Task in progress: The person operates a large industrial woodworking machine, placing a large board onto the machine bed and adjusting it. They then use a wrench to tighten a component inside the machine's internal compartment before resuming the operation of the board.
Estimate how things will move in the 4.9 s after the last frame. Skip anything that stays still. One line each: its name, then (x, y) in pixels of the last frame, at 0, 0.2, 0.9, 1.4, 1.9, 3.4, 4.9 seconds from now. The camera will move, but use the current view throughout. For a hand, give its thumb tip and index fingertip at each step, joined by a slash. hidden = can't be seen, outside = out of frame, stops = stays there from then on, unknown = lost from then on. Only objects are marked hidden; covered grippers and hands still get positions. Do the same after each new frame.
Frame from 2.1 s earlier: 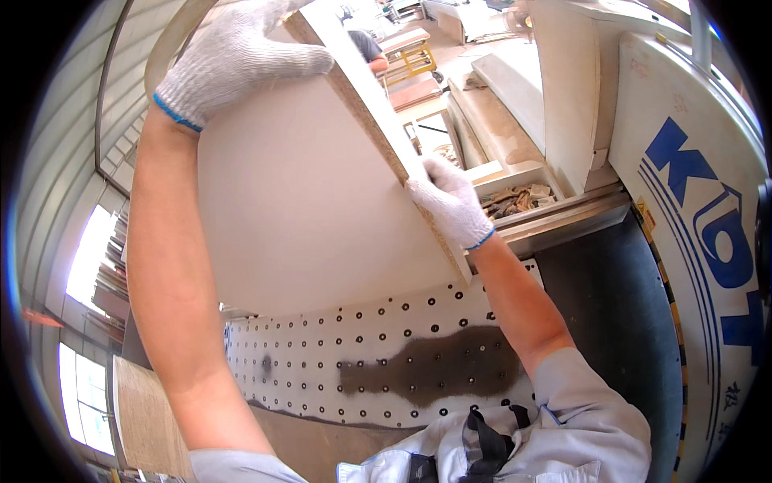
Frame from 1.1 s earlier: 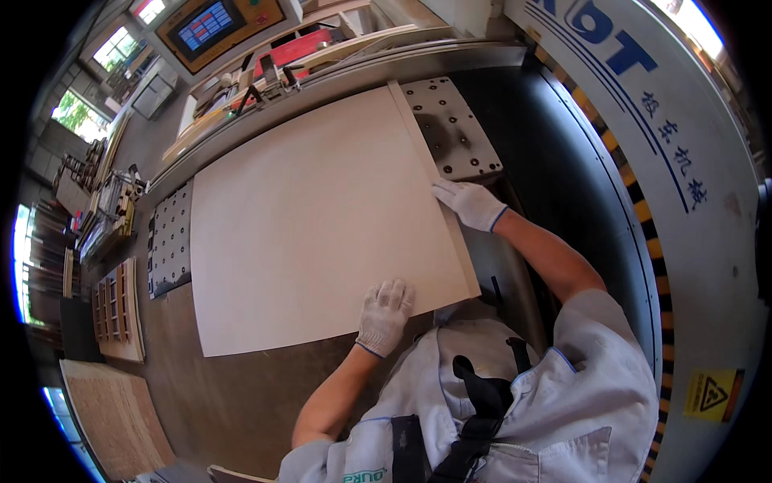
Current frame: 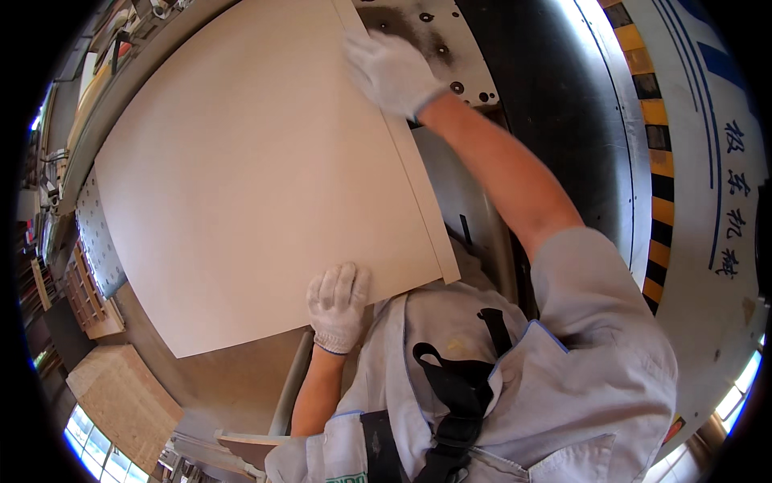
large white board: (259, 175) (256, 174) (232, 168) (222, 179) (209, 188) (208, 198) (40, 238)
left hand: (359, 291)/(365, 271) (358, 292)/(363, 271) (360, 261)/(363, 237) (385, 263)/(387, 238) (174, 294)/(154, 299) (169, 306)/(182, 310) (70, 283)/(76, 275)
right hand: (353, 72)/(352, 55) (386, 162)/(384, 130) (607, 44)/(572, 26) (391, 73)/(419, 73) (431, 122)/(438, 132) (410, 142)/(450, 161) unknown

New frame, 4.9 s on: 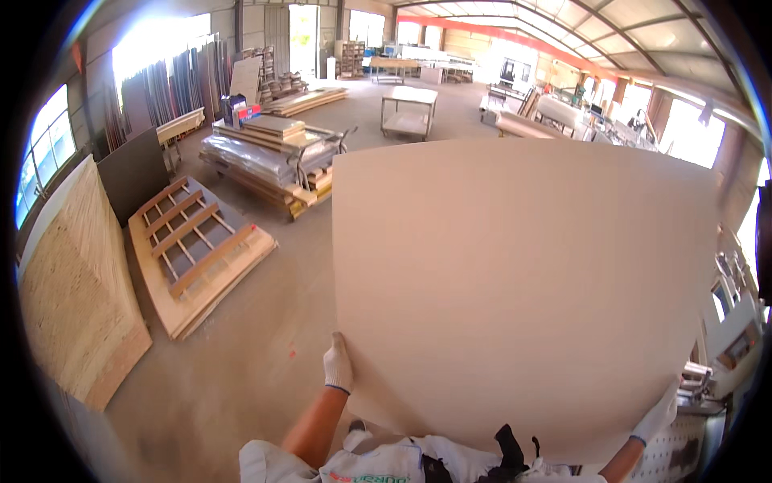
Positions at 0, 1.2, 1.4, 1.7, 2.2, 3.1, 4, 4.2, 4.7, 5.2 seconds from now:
large white board: (519, 302) (423, 131) (424, 122) (409, 107) (387, 98) (344, 91) (324, 93) (320, 93) (308, 90) (297, 93)
left hand: (330, 331)/(351, 347) (347, 147)/(352, 157) (360, 135)/(361, 146) (356, 126)/(359, 133) (344, 113)/(347, 119) (313, 106)/(314, 111) (303, 99)/(301, 102) (300, 99)/(299, 102) (291, 98)/(290, 101) (283, 99)/(281, 103)
right hand: (676, 378)/(669, 374) (497, 165)/(493, 172) (489, 154)/(487, 160) (469, 120)/(464, 127) (434, 104)/(430, 109) (377, 88)/(377, 92) (348, 91)/(352, 94) (343, 90)/(347, 92) (327, 86)/(330, 87) (313, 88)/(315, 89)

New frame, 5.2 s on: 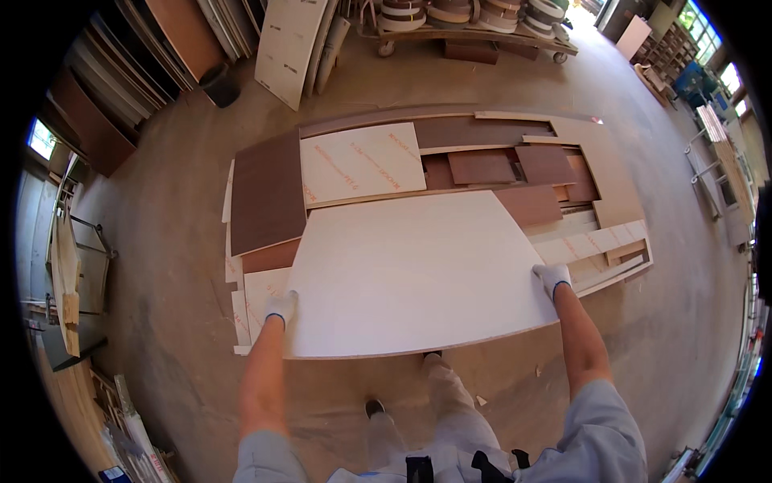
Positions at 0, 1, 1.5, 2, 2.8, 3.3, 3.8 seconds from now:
large white board: (410, 272) (375, 201) (375, 201) (375, 201) (375, 201) hidden hidden
left hand: (297, 292)/(285, 299) (337, 317)/(324, 311) outside outside outside outside outside
right hand: (536, 268)/(542, 274) (503, 257)/(509, 248) (485, 417)/(493, 413) (468, 404)/(474, 397) (316, 393)/(312, 362) (294, 391)/(297, 381) outside

